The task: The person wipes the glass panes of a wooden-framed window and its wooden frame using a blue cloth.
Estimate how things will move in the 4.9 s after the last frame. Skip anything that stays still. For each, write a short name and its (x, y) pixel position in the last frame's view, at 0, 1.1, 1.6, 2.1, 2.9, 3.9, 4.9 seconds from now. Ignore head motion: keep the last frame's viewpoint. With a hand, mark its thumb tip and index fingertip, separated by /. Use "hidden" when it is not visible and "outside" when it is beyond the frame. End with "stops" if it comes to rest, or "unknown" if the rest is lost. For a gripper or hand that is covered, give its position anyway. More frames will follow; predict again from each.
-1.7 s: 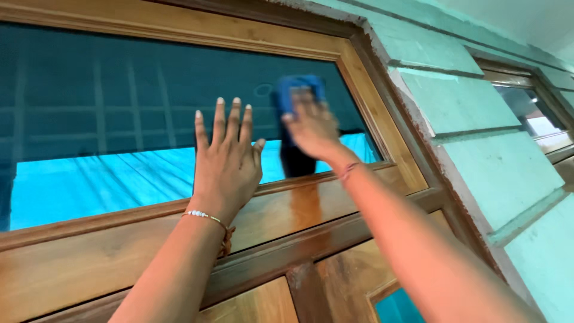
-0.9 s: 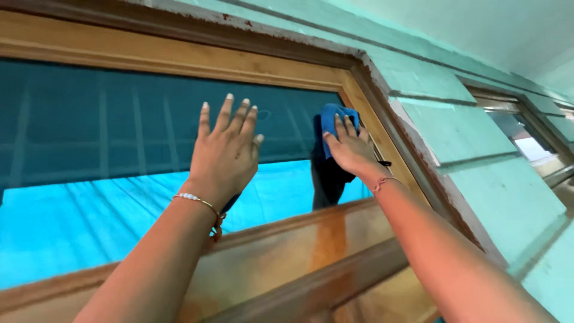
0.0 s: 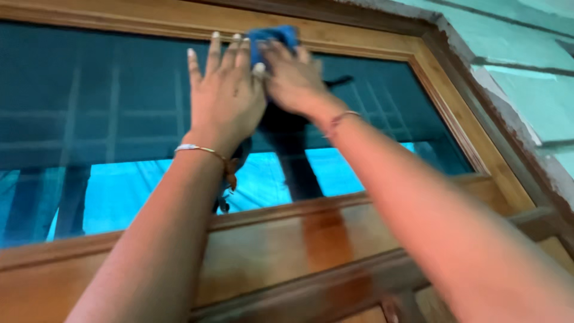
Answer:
blue cloth with black trim: (274, 47) (232, 144) (170, 127) (206, 177) (220, 150) (180, 120) (137, 73)
left hand: (256, 71)/(244, 43) (159, 112)/(153, 78) (149, 186)/(153, 141) (196, 199)/(193, 184) (185, 166)/(194, 144) (138, 129)/(153, 103) (109, 97)/(129, 72)
right hand: (263, 77)/(265, 47) (256, 177)/(225, 159) (186, 159)/(170, 131) (255, 197)/(220, 174) (245, 169)/(215, 146) (194, 137)/(169, 106) (142, 120)/(138, 84)

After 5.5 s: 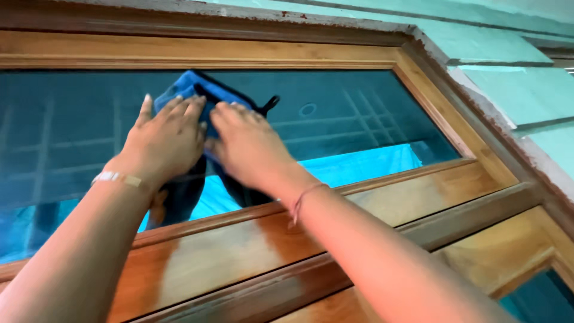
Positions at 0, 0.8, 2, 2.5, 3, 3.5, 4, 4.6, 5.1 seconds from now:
blue cloth with black trim: (205, 108) (237, 88) outside outside outside outside outside outside outside
left hand: (201, 132)/(199, 98) (135, 110)/(129, 82) outside outside outside outside outside outside outside
right hand: (205, 143)/(211, 112) (226, 114)/(226, 85) outside outside outside outside outside outside outside

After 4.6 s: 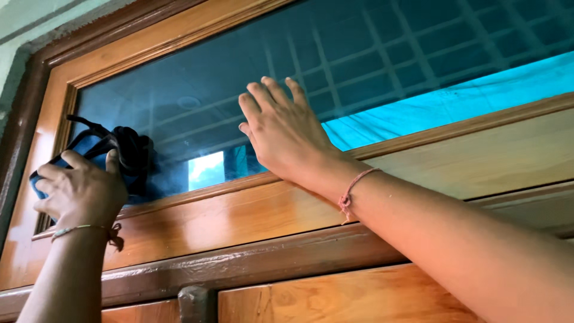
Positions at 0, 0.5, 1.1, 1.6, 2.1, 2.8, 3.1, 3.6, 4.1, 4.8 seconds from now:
blue cloth with black trim: (79, 170) (189, 60) (101, 98) (145, 70) (113, 89) (188, 97) (353, 52) (524, 2) outside outside
left hand: (111, 155)/(66, 161) (209, 77)/(198, 51) (135, 95)/(115, 80) (147, 103)/(144, 72) (135, 115)/(119, 94) (219, 118)/(204, 100) (302, 18)/(297, 32) (440, 82)/(424, 58) (547, 133)/(527, 66) (539, 156)/(509, 106)
right hand: (241, 129)/(245, 101) (222, 163)/(242, 155) (192, 107)/(200, 72) (187, 111)/(200, 79) (187, 108)/(199, 72) (284, 76)/(282, 44) (346, 104)/(342, 37) (505, 40)/outside outside outside

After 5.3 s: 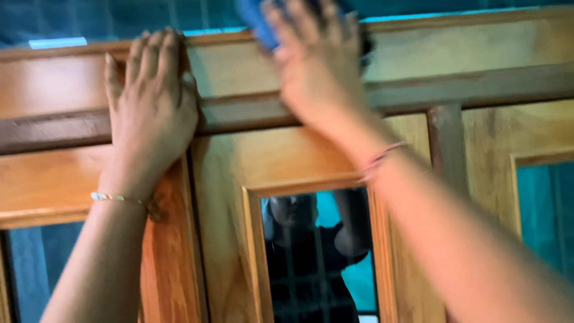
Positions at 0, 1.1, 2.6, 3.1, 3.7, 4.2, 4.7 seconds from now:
blue cloth with black trim: (291, 20) (489, 5) outside outside (311, 51) (341, 253) (300, 266)
left hand: (186, 82)/(168, 31) (269, 73)/(255, 17) (509, 52)/(520, 1) (487, 22)/outside (299, 35)/(303, 15) (307, 281)/(307, 235) outside/(270, 284)
right hand: (286, 55)/(274, 8) (458, 10)/outside outside (484, 34)/outside (315, 121)/(301, 83) (329, 288)/(327, 247) (292, 307)/(298, 268)

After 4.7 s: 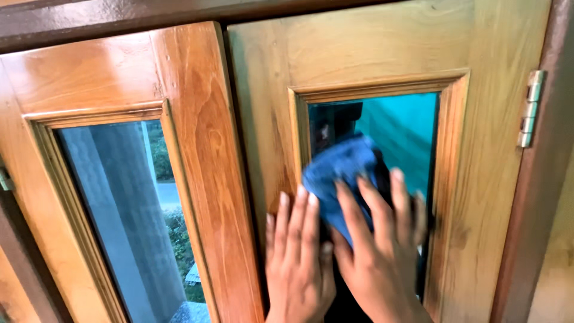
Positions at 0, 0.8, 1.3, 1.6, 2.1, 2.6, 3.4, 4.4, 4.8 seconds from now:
blue cloth with black trim: (345, 184) (385, 268) (340, 211) (396, 213) (376, 243) (353, 220) (390, 258) (383, 171) (371, 276)
left hand: (324, 242)/(311, 200) (293, 259)/(288, 221) (292, 263)/(285, 222) (292, 264)/(287, 223) (296, 261)/(303, 210) (316, 264)/(316, 220) (335, 319)/(297, 232) outside/(295, 231) outside/(295, 233)
right hand: (334, 223)/(343, 185) (355, 279)/(378, 248) (324, 248)/(325, 212) (364, 228)/(383, 194) (353, 265)/(358, 226) (345, 256)/(342, 219) (369, 280)/(372, 244) (350, 189)/(372, 149) (345, 292)/(365, 255)

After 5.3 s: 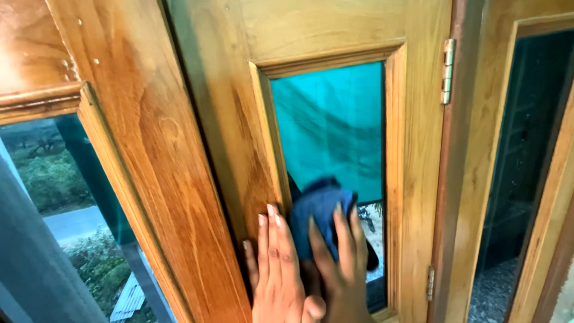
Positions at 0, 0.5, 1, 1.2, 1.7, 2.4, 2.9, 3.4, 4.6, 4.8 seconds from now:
blue cloth with black trim: (325, 223) (338, 178) (372, 234) (333, 211) (372, 258) (374, 269) (376, 297) (329, 302) outside outside
left hand: (323, 297)/(274, 220) (333, 294)/(284, 236) (326, 305)/(279, 246) (322, 318)/(280, 256) outside/(294, 287) outside/(301, 322) outside outside outside outside
right hand: (309, 259)/(315, 225) (323, 217)/(324, 183) (353, 256)/(358, 229) (320, 245)/(326, 213) (353, 278)/(360, 249) (359, 293)/(364, 260) (364, 321)/(360, 291) outside/(322, 299) outside outside

